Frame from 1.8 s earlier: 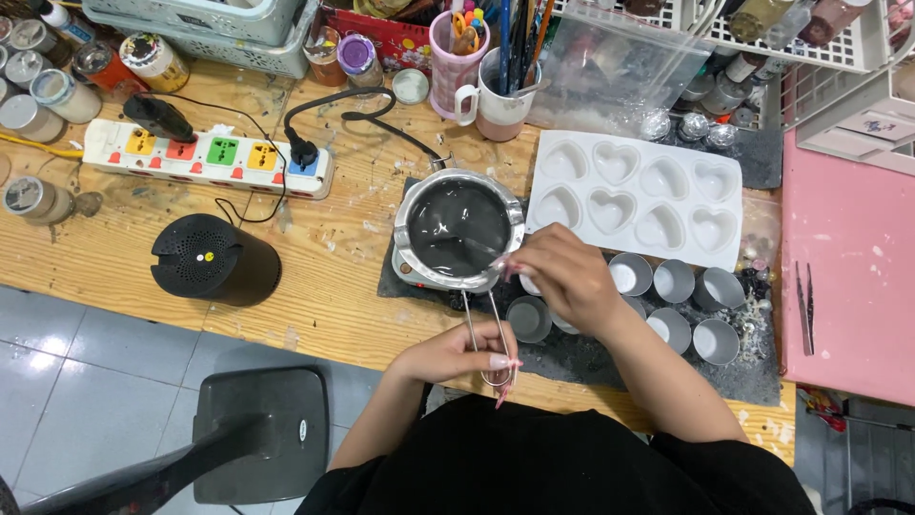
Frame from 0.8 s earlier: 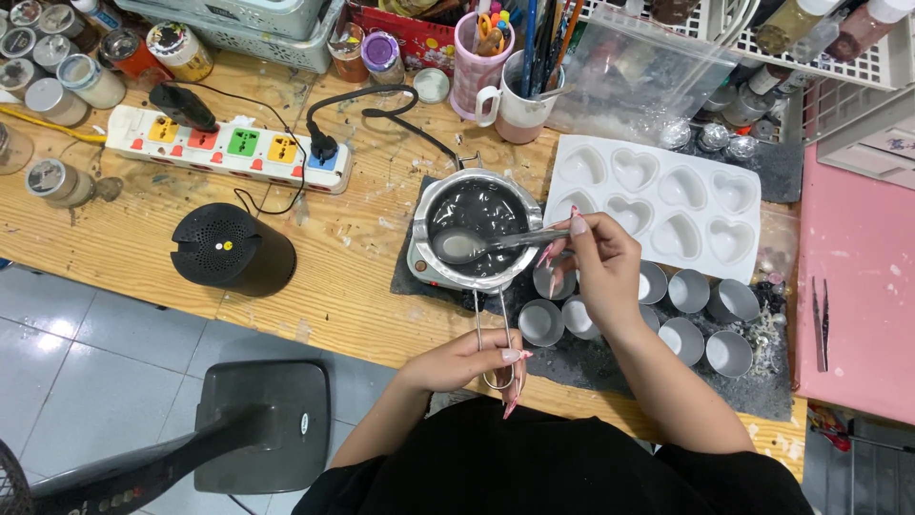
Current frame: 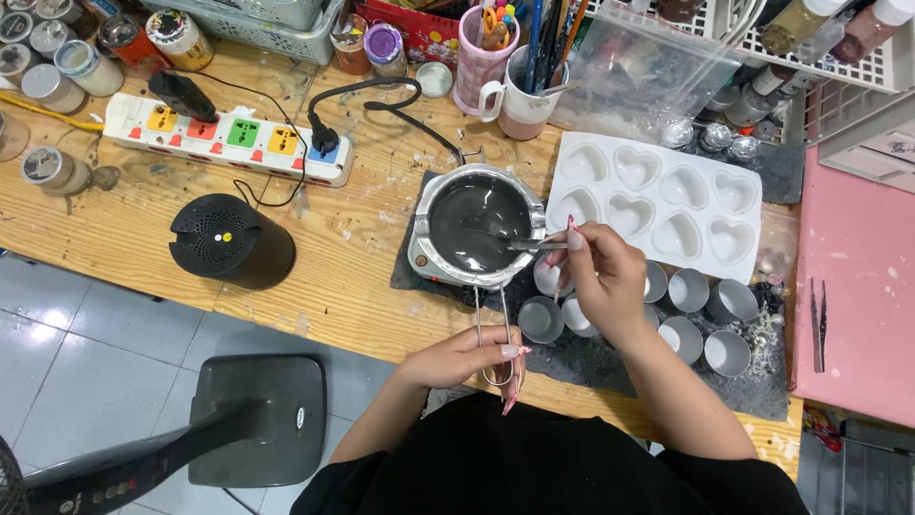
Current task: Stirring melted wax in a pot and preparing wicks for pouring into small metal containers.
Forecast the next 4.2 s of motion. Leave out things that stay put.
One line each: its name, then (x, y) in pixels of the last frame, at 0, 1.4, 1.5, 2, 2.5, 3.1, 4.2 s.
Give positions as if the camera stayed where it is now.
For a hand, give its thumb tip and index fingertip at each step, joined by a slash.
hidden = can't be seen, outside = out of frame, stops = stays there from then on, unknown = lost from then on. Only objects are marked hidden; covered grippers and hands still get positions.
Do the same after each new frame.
metal spoon: (523, 245) (519, 242) (523, 225) (533, 243) (534, 210) (518, 247) (523, 260)
right hand: (572, 237)/(558, 240) (547, 262)/(540, 250) (554, 254)/(544, 238) (563, 234)/(544, 235) (584, 217)/(575, 217) (571, 230)/(550, 239) (601, 267)/(581, 269)

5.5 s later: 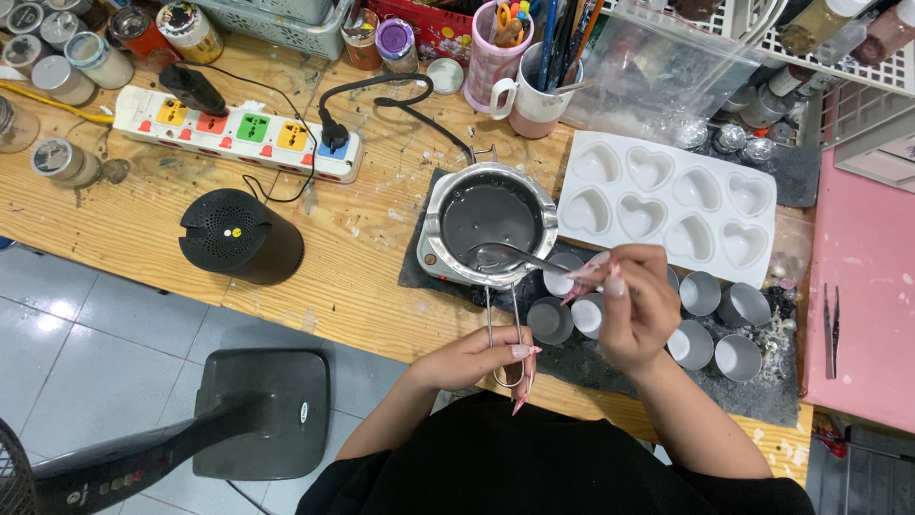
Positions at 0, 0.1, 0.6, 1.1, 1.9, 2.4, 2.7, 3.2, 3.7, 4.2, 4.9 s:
metal spoon: (533, 260) (537, 255) (551, 240) (542, 235) (540, 220) (539, 246) (529, 242) (521, 240) (548, 253) stops
metal tweezers: (832, 330) (832, 330) (832, 330) (832, 330) (832, 330) (832, 330) (832, 330) (832, 330) (832, 330) (832, 330) (760, 352)
left hand: (525, 350)/(525, 370) (526, 350)/(525, 369) (525, 350)/(524, 369) (521, 345)/(519, 371) (490, 335)/(490, 369) (481, 333)/(481, 367) (480, 333)/(480, 369) (457, 319)/(459, 359) (419, 296)/(429, 332) stops
right hand: (612, 269)/(587, 266) (618, 256)/(594, 256) (629, 228)/(604, 234) (566, 240)/(561, 236) (608, 213)/(588, 215) (569, 239)/(553, 240) (593, 231)/(566, 238) (556, 266)/(555, 250) (699, 272)/(715, 249) (836, 347)/(873, 350) (721, 331)/(726, 316)

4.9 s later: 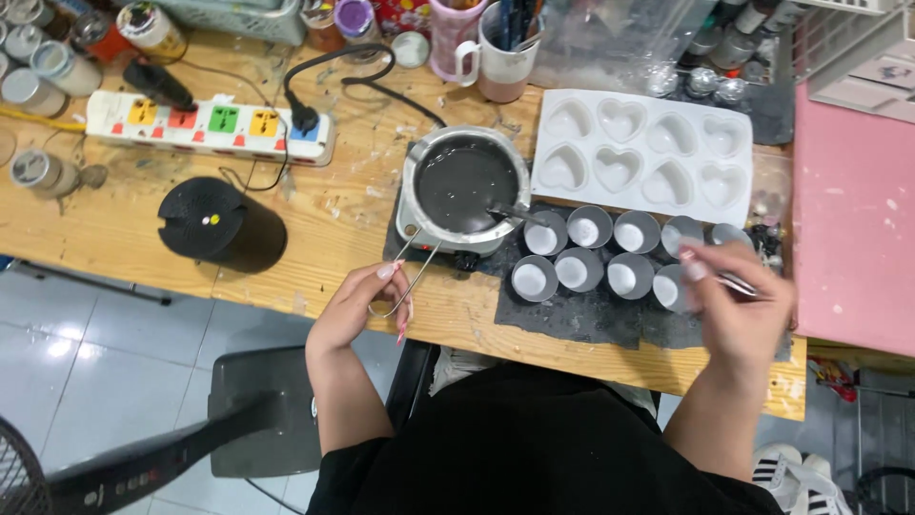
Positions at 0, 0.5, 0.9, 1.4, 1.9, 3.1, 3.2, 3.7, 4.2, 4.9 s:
steel melting pot with wire handle: (466, 186) (463, 186) (461, 185) (466, 187) (468, 184) (466, 186) (464, 186) (452, 187) (448, 185) (443, 180)
metal spoon: (515, 215) (515, 215) (515, 215) (515, 215) (515, 215) (515, 215) (515, 215) (489, 181) (508, 174) (495, 174)
metal tweezers: (729, 280) (481, 308) (478, 307) (613, 308) (844, 277) (808, 256) stops
left hand: (389, 266)/(403, 298) (386, 265)/(402, 296) (386, 264)/(402, 296) (387, 265)/(403, 300) (388, 264)/(403, 297) (412, 291)/(425, 310) (420, 296)/(429, 318) (451, 306)/(460, 319) (456, 287)/(467, 310) (455, 285)/(467, 304)
right hand: (691, 265)/(694, 249) (478, 315)/(473, 293) (472, 311)/(466, 289) (598, 299)/(605, 283) (856, 274)/(873, 261) (792, 241)/(830, 227) (709, 231)/(754, 187) (515, 185)/(500, 173) (523, 172)/(513, 166) (550, 159)/(533, 163)

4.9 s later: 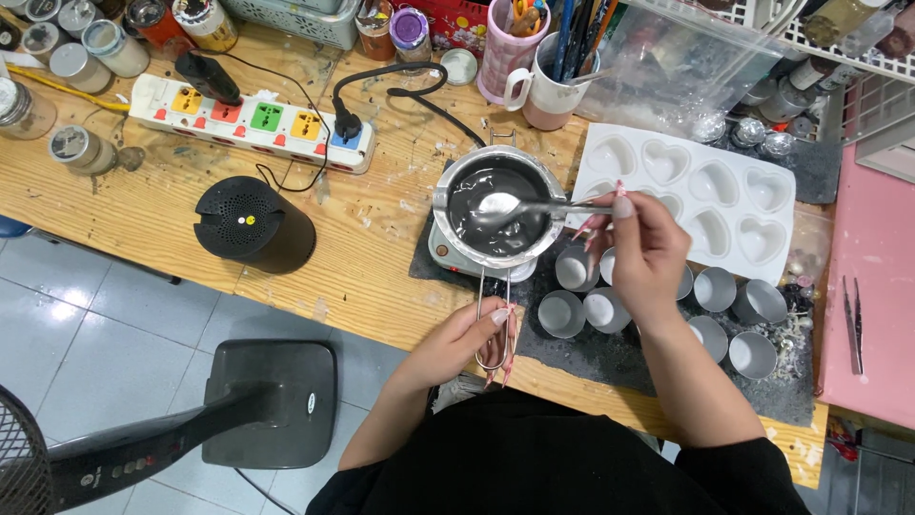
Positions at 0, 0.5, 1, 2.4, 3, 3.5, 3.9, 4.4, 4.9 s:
metal spoon: (550, 207) (564, 227) (531, 229) (546, 211) (537, 231) (541, 222) (552, 199) (544, 235) (544, 208)
right hand: (617, 205)/(598, 205) (587, 225)/(575, 226) (604, 214)/(580, 220) (574, 240)/(567, 226) (601, 221)/(578, 225) (615, 216)/(591, 217) (598, 225)/(586, 215) (566, 231)/(558, 224) (572, 234)/(568, 225)

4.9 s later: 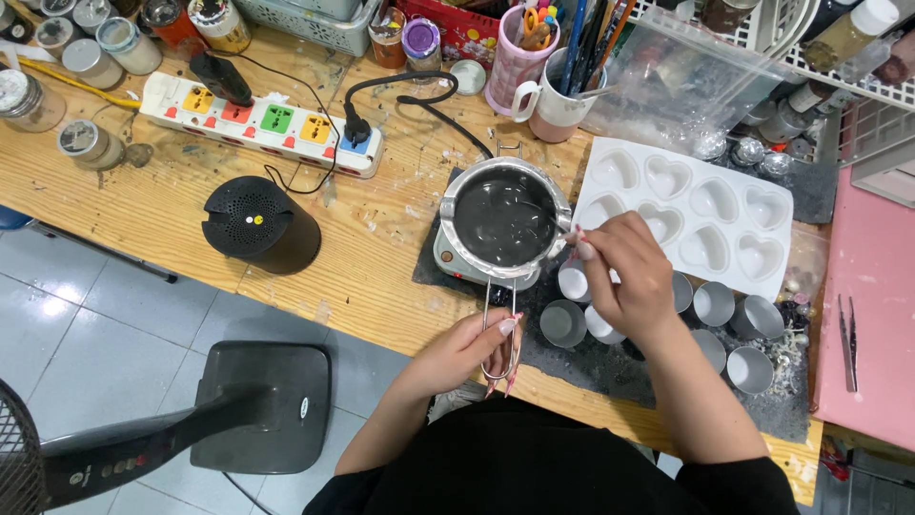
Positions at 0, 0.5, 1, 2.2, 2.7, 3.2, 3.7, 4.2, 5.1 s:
metal spoon: (550, 219) (547, 237) (556, 211) (560, 215) (550, 231) (562, 206) (565, 243) (561, 222) (545, 247)
right hand: (579, 245)/(576, 237) (613, 225)/(589, 231) (635, 218)/(620, 218) (637, 219)/(621, 215) (586, 224)/(570, 223) (627, 216)/(616, 212) (603, 230)/(584, 235) (631, 225)/(613, 224) (620, 238)/(595, 241)

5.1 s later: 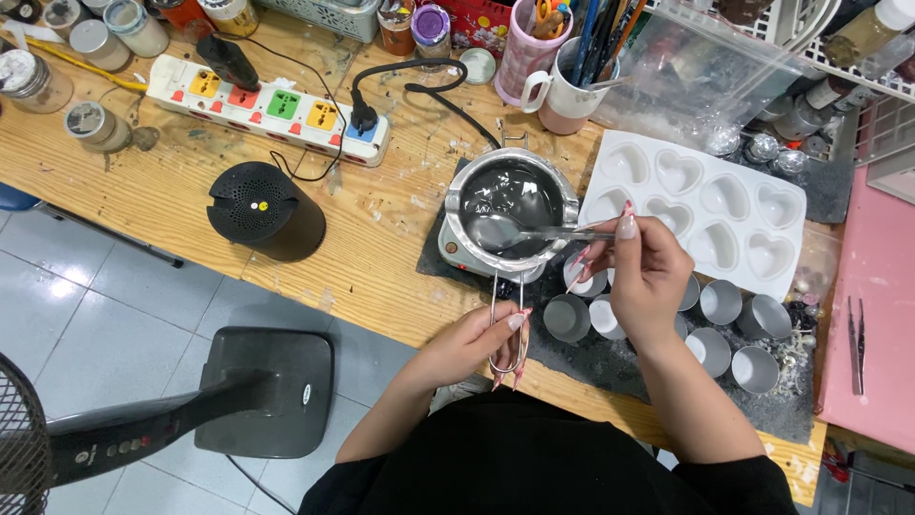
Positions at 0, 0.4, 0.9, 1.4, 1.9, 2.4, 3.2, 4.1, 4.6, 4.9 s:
metal spoon: (549, 233) (567, 199) (552, 222) (564, 197) (559, 236) (579, 205) (545, 230) (553, 241) (574, 204) (573, 243)
right hand: (626, 225)/(601, 229) (608, 209)/(601, 205) (609, 208)/(587, 215) (612, 215)/(608, 212) (605, 230)/(586, 231) (644, 215)/(627, 214) (620, 219)/(597, 224) (626, 230)/(602, 237) (638, 226)/(629, 228) (608, 239)/(594, 242)

